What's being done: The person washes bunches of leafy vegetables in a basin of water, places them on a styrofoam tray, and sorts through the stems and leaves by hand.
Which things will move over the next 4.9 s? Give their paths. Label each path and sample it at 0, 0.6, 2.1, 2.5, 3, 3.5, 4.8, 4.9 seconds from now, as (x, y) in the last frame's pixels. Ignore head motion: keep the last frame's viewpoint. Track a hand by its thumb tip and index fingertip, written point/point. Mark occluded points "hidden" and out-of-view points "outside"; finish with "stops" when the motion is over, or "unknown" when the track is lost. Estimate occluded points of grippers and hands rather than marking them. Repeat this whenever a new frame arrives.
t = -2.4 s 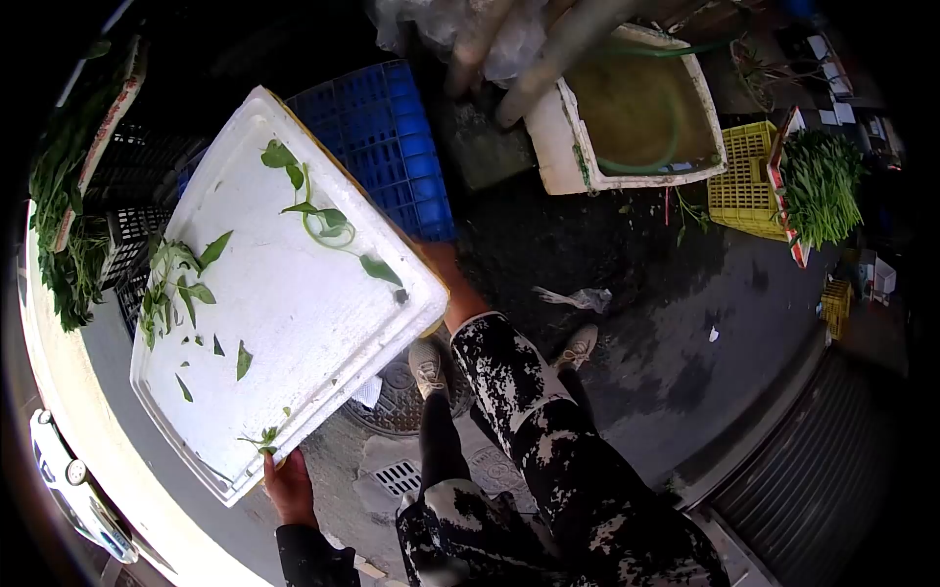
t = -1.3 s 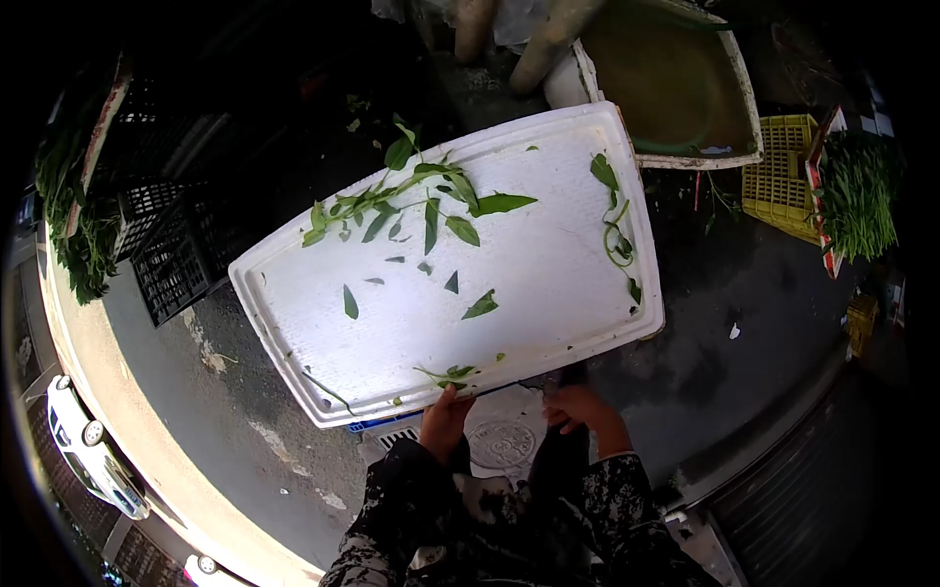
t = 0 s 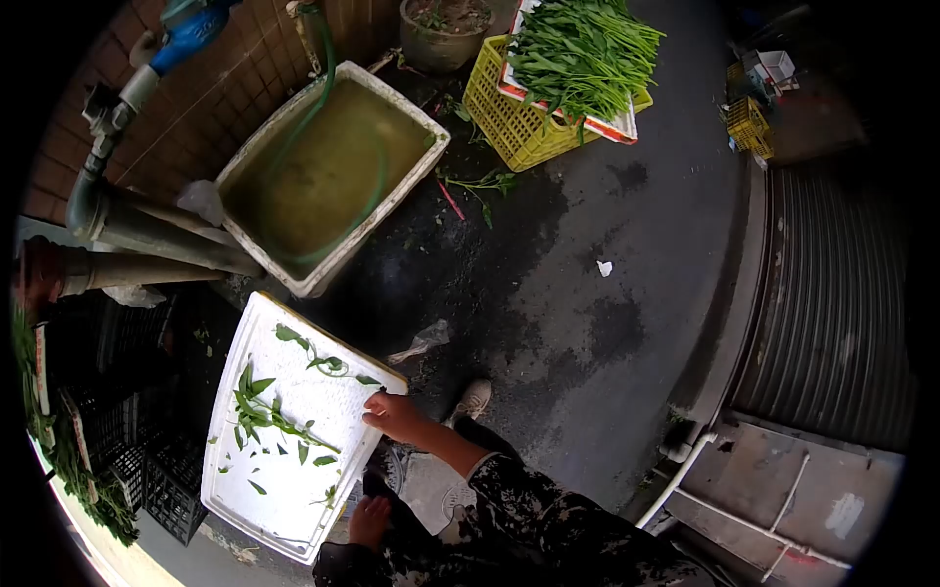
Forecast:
small sprig of water spinach: (482, 186) (482, 186) (460, 123) (457, 143) (494, 121) (562, 32) hidden hidden
left hand: (369, 500)/(374, 494) (481, 341)/(463, 318) (503, 227)/(490, 223) (507, 233)/(496, 230) (541, 139)/(545, 150) (583, 54)/(583, 58) (622, 36)/(622, 42) (625, 29)/(627, 41)
right hand: (366, 417)/(371, 408) (486, 274)/(486, 282) (467, 146)/(477, 142) (459, 162)/(460, 167) (540, 135)/(538, 143) (647, 59)/(641, 59) (638, 30)/(635, 29) (650, 29)/(650, 28)

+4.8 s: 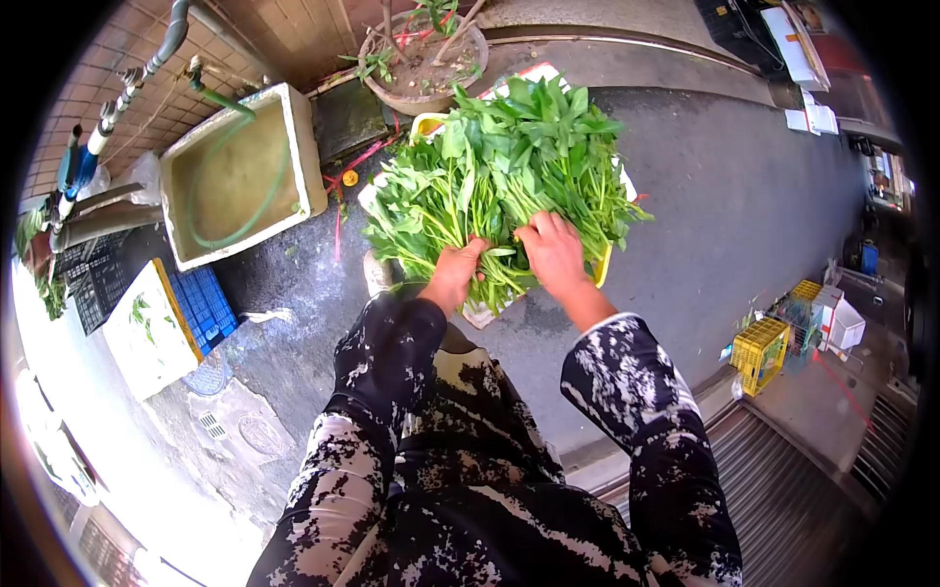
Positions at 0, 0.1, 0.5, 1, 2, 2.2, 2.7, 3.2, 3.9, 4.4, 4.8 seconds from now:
large bunch of water spinach: (448, 213) (455, 215) (474, 208) (488, 175) (454, 197) (471, 188) (632, 182) (643, 184) (198, 215) (227, 197) (228, 196)
left hand: (490, 237)/(487, 243) (504, 230)/(499, 247) (529, 237)/(515, 247) (508, 221)/(502, 233) (478, 220)/(494, 231) (498, 224)/(506, 228) (639, 257)/(627, 244) (628, 291)/(616, 238) (181, 234)/(189, 230) (204, 206)/(211, 215) (209, 204)/(207, 223)
right hand: (528, 242)/(526, 237) (530, 259)/(530, 258) (549, 343)/(556, 341) (523, 238)/(555, 216) (558, 190)/(568, 169) (531, 221)/(550, 188) (640, 261)/(634, 235) (661, 295)/(634, 254) (213, 211)/(205, 216) (246, 187)/(246, 199) (228, 200)/(258, 184)

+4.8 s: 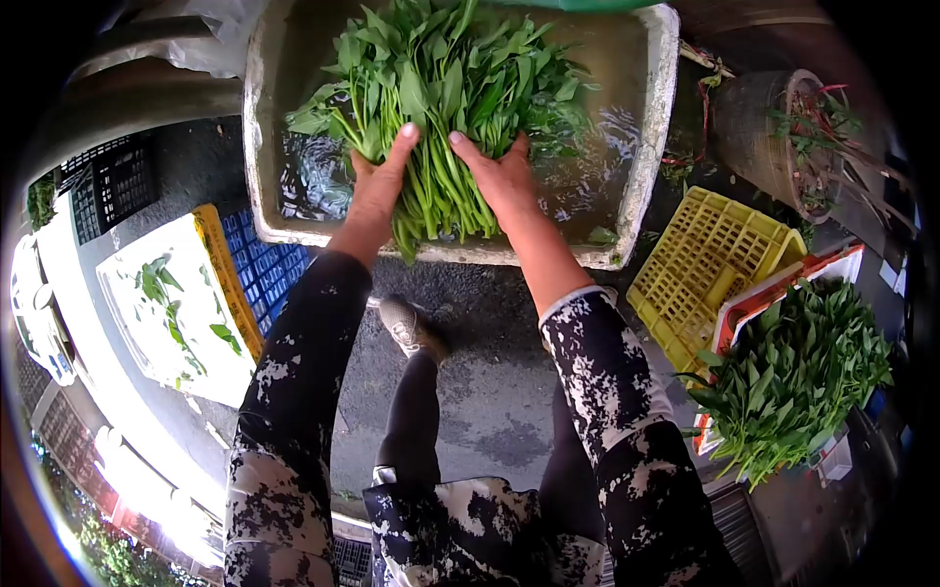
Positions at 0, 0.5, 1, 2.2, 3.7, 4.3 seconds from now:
large bunch of water spinach: (438, 120) (454, 114) (466, 100) (486, 115) (477, 113) (477, 129)
left hand: (412, 132)/(355, 155) (413, 139)/(420, 148) (431, 136)/(364, 110) (537, 157)/(457, 151) (430, 175)/(399, 132) (479, 144)/(466, 147)
right hand: (456, 141)/(521, 133) (497, 122)/(484, 133) (519, 136)/(538, 139) (508, 219)/(517, 197) (482, 153)/(522, 152) (495, 151)/(502, 165)

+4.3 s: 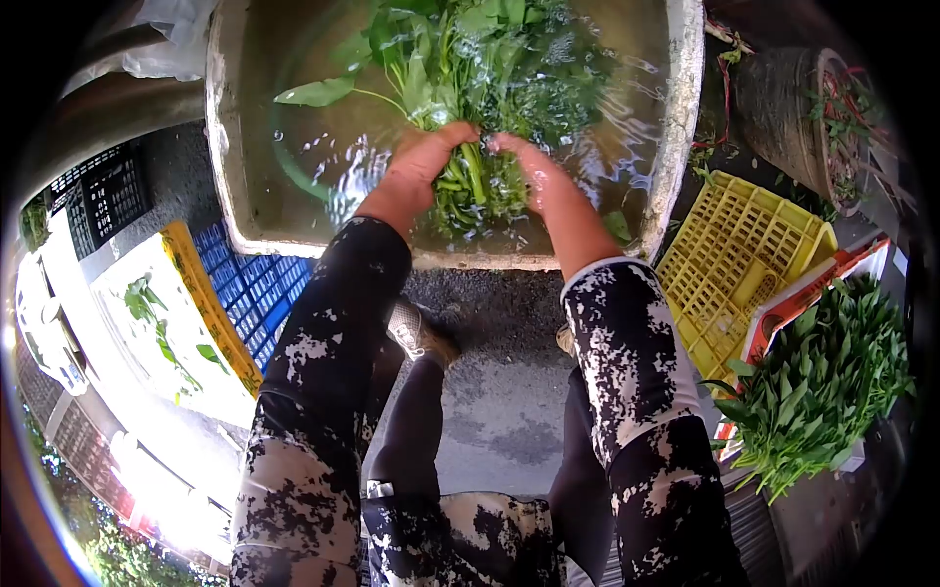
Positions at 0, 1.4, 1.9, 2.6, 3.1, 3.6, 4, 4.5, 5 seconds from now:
white styrofoam tray: (164, 326) (164, 326) (164, 326) (164, 326) (164, 326) (164, 326) (164, 326) (164, 326) (183, 332)
large bunch of water spinach: (473, 110) (441, 151) (84, 419) (148, 361) (140, 374) (128, 377) (118, 440) (146, 431) (124, 434)
left hand: (474, 126)/(460, 132) (455, 131)/(486, 158) (155, 419)/(161, 354) (207, 389)/(197, 356) (191, 377)/(175, 358) (157, 361)/(178, 351) (148, 414)/(158, 383) (150, 353)/(171, 326) (166, 355)/(187, 334)
right hand: (495, 135)/(505, 150) (514, 146)/(488, 150) (178, 419)/(185, 360) (215, 394)/(220, 361) (185, 387)/(191, 352) (181, 377)/(186, 352) (136, 399)/(140, 378) (141, 354)/(143, 352) (192, 311)/(220, 300)

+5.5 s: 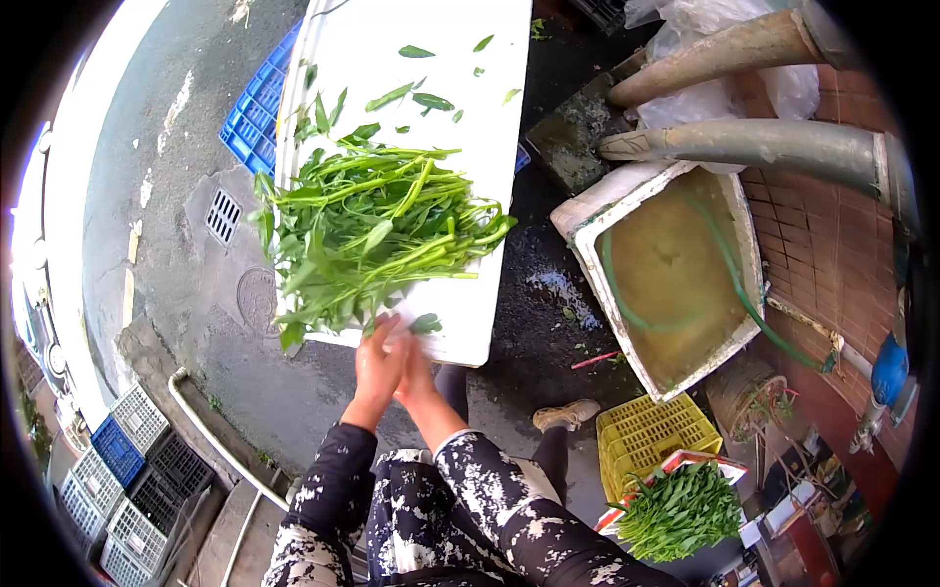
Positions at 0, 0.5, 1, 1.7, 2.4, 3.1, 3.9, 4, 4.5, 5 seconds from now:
white styrofoam tray: (399, 161) (412, 165) (396, 189) (432, 236) (428, 168) stops
large bunch of water spinach: (374, 227) (374, 227) (374, 227) (374, 227) (374, 227) (252, 74) (256, 44) (246, 36) (256, 47) (261, 60)
left hand: (402, 338)/(391, 317) (400, 336)/(400, 325) (275, 360)/(267, 344) (232, 297)/(224, 270) (256, 105)/(250, 98) (267, 98)/(298, 108) (256, 126)/(281, 103) (253, 109)/(277, 99) (280, 85)/(278, 68) (268, 99)/(267, 81)
right hand: (408, 331)/(392, 329) (487, 209)/(504, 212) (484, 230)/(486, 236) (490, 395)/(487, 380) (355, 245)/(363, 274) (269, 133)/(307, 107) (246, 143)/(271, 115) (253, 108)/(281, 94) (284, 96)/(335, 85) (294, 117)/(342, 106)

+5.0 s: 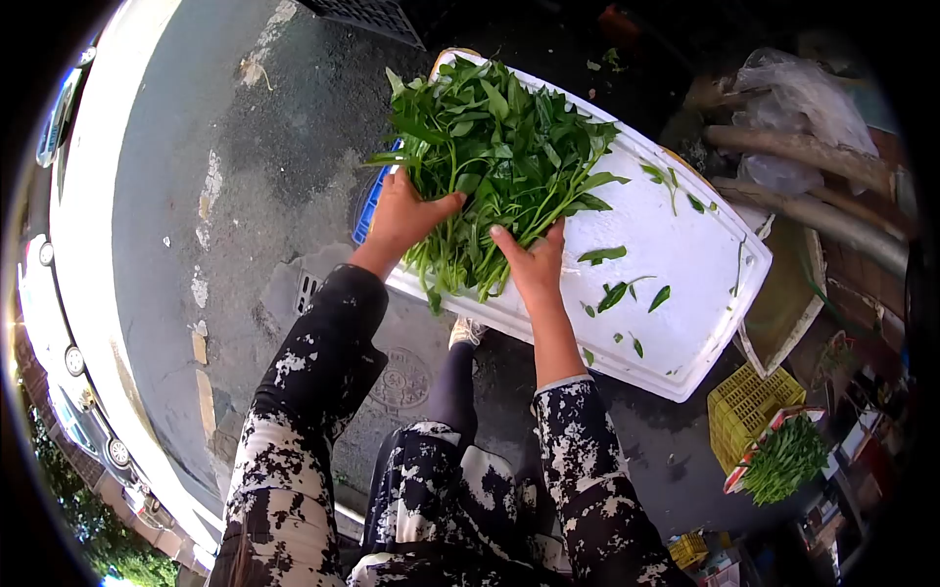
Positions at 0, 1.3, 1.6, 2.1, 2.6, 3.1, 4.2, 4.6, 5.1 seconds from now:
large bunch of water spinach: (492, 173) (474, 160) (468, 164) (483, 171) (482, 175) (492, 178) stops
single leafy stem: hidden hidden hidden (432, 294) (405, 311) (419, 329) hidden hidden hidden
left hand: (462, 207)/(433, 175) (425, 194)/(418, 188) (413, 243)/(405, 205) (423, 279)/(410, 272) (381, 299)/(386, 309) (393, 292)/(398, 287) (469, 263)/(435, 225) outside (759, 585)/(753, 583)
right hand: (503, 227)/(552, 209) (478, 243)/(539, 233) (553, 349)/(558, 339) (455, 238)/(524, 228) (501, 232)/(535, 209) (458, 359)/(453, 341) (611, 347)/(628, 328) (609, 522)/(604, 520) (662, 517)/(660, 512)

